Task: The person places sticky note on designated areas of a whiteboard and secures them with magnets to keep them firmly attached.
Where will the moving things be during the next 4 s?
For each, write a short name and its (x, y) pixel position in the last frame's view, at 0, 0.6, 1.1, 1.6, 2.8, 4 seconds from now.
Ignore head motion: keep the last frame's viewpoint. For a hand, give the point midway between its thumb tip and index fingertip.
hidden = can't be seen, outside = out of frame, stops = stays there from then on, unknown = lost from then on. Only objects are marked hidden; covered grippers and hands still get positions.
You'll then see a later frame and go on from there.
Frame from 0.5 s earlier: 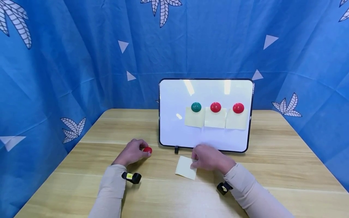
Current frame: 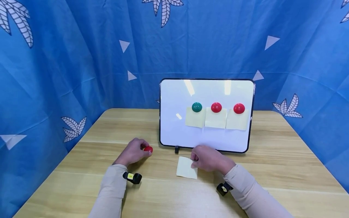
red round magnet: (148, 150) (148, 147) (148, 142) (150, 141) (152, 140) (153, 139)
pale yellow sticky note: (187, 168) (189, 166) (188, 165) (188, 163) (187, 160) (188, 156)
left hand: (147, 151) (147, 148) (148, 143) (150, 142) (151, 140) (152, 138)
right hand: (190, 165) (190, 161) (190, 160) (188, 156) (187, 152) (187, 149)

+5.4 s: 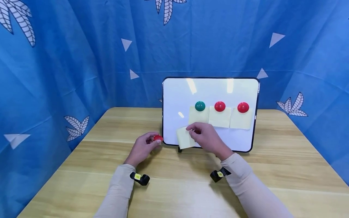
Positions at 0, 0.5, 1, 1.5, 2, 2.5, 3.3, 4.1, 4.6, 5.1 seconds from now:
red round magnet: (158, 139) (158, 139) (159, 139) (160, 140) (161, 135) (165, 125) (169, 114) (177, 110) stops
pale yellow sticky note: (186, 137) (183, 131) (180, 124) (178, 122) (179, 119) stops
left hand: (158, 138) (158, 138) (158, 139) (160, 139) (161, 134) (164, 124) (167, 113) (174, 108) stops
right hand: (186, 133) (184, 127) (182, 121) (180, 118) stops

